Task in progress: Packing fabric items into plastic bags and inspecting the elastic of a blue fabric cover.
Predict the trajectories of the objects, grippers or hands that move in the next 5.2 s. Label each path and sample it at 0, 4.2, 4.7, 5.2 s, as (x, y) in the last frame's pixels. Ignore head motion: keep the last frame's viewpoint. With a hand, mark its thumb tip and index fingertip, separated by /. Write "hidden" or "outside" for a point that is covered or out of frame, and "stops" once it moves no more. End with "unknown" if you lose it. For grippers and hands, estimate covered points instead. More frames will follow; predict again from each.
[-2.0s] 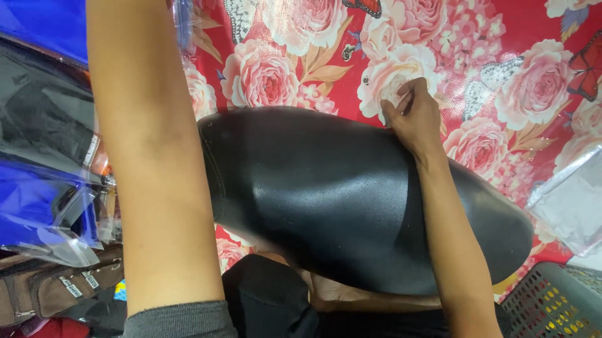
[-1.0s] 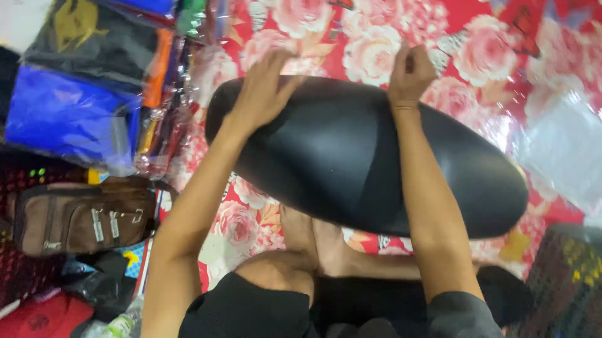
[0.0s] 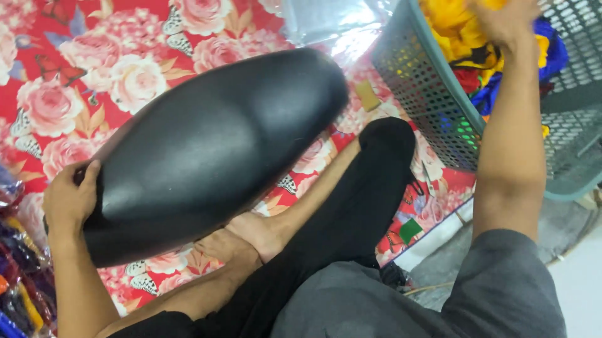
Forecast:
blue fabric seat cover with black elastic: hidden (127, 157) (112, 176) (118, 181)
left hand: (95, 163)/(88, 165) (29, 137)/(5, 129) outside outside
right hand: (469, 2)/outside (124, 93)/(122, 80) (208, 107)/(192, 99) (223, 111)/(214, 88)

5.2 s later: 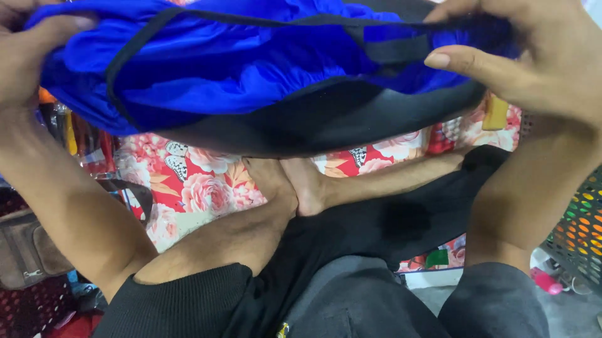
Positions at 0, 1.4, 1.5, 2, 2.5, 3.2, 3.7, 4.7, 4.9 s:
blue fabric seat cover with black elastic: (254, 66) (298, 52) (294, 52) (294, 60) (292, 61) (293, 61) (305, 59) (301, 68) (301, 62)
left hand: (95, 26)/(79, 33) (334, 99)/(323, 70) (344, 103)/(322, 75) (322, 84)/(326, 85) (318, 87)/(320, 88) (315, 81)/(314, 94) (309, 81)/(307, 71) (266, 86)/(254, 86) (246, 73)/(236, 77)
right hand: (424, 56)/(432, 21) (332, 81)/(329, 79) (331, 86)/(327, 86) (339, 83)/(336, 95) (339, 82)/(340, 97) (337, 86)/(335, 99) (332, 84)/(337, 80) (360, 78)/(355, 84) (356, 67)/(352, 70)

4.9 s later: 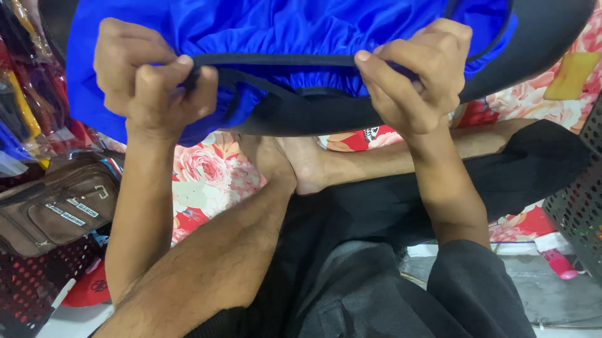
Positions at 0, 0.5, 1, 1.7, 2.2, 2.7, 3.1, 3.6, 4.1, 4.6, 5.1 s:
blue fabric seat cover with black elastic: (282, 39) (284, 33) (284, 33) (282, 29) (280, 36) (271, 35) (253, 35) (250, 43) (251, 41) (250, 38) (255, 37)
left hand: (203, 57)/(188, 67) (258, 43)/(257, 41) (235, 33)/(214, 68) (269, 52)/(271, 51) (274, 99)/(239, 71) (269, 67)/(262, 64) (206, 41)/(198, 49) (211, 77)/(228, 101) (195, 67)/(216, 88) (268, 81)/(265, 69) (228, 38)/(223, 67)
right hand: (370, 44)/(360, 55) (377, 39)/(380, 34) (392, 39)/(398, 65) (374, 41)/(360, 39) (376, 59)/(396, 81) (323, 86)/(344, 76) (370, 52)/(358, 52) (475, 43)/(457, 66) (486, 35)/(465, 62) (379, 81)/(385, 65) (418, 26)/(430, 64)

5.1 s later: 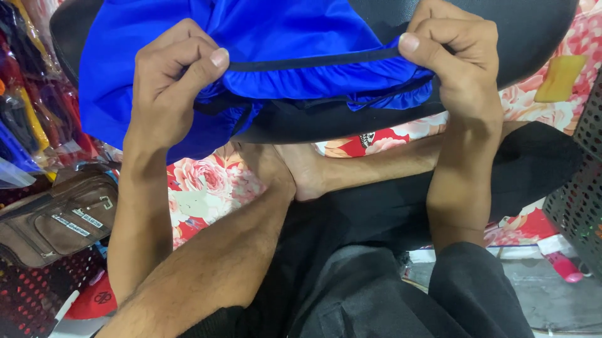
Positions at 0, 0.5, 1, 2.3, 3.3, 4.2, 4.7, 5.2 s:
blue fabric seat cover with black elastic: (249, 52) (248, 50) (245, 50) (262, 50) (251, 36) (241, 40) (243, 38) (242, 46)
left hand: (224, 53)/(221, 80) (253, 81)/(263, 75) (310, 133)/(284, 89) (143, 78)/(150, 87) (228, 73)/(229, 41) (207, 41)/(196, 78) (205, 42)/(204, 57) (314, 112)/(312, 99)
right hand: (402, 37)/(416, 72) (375, 67)/(371, 60) (391, 86)/(404, 97) (440, 81)/(435, 85) (352, 76)/(352, 63) (389, 44)/(401, 77) (385, 59)/(382, 57) (334, 107)/(334, 108)

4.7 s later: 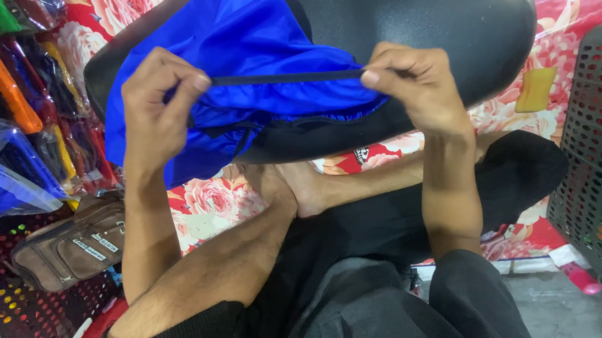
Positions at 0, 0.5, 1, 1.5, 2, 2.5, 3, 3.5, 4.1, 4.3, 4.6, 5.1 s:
blue fabric seat cover with black elastic: (240, 70) (236, 75) (282, 84) (326, 85) (320, 86) (320, 85) (323, 92) (324, 95) (318, 97) (314, 94) (316, 93) (300, 90)
left hand: (209, 76)/(209, 87) (299, 125)/(296, 114) (154, 125)/(139, 115) (211, 96)/(215, 107) (161, 97)/(167, 111) (194, 85)/(193, 102) (227, 98)/(230, 109) (203, 80)/(207, 105) (232, 89)/(245, 87) (189, 82)/(218, 78) (304, 134)/(271, 107) (219, 94)/(215, 108)
right hand: (360, 80)/(358, 78) (315, 120)/(314, 120) (403, 58)/(391, 62) (381, 88)/(373, 77) (440, 65)/(422, 74) (415, 71)/(405, 69) (368, 92)/(371, 100) (401, 63)/(412, 90) (366, 76)/(379, 66) (403, 56)/(394, 73) (361, 117)/(369, 117) (331, 118)/(337, 109)

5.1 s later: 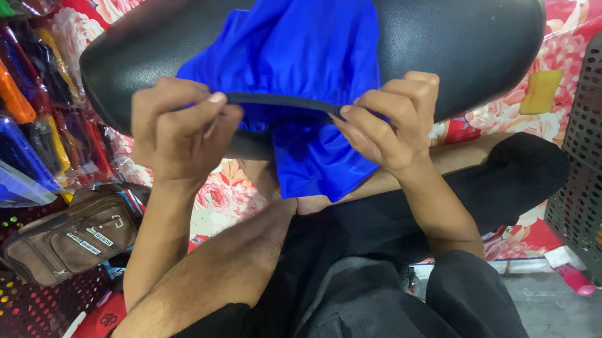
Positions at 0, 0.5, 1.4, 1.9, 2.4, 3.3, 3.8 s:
blue fabric seat cover with black elastic: (306, 84) (287, 77) (318, 75) (320, 83) (322, 85) (307, 73) (310, 73)
left hand: (220, 87)/(217, 101) (160, 79)/(161, 99) (230, 83)/(228, 80) (216, 77)/(215, 101) (348, 114)/(311, 68) (326, 93)/(326, 95) (312, 91)/(325, 101)
right hand: (336, 115)/(343, 105) (351, 92)/(347, 93) (384, 68)/(384, 62) (390, 65)/(401, 92) (367, 81)/(382, 105) (364, 81)/(373, 104) (366, 77)/(375, 102)

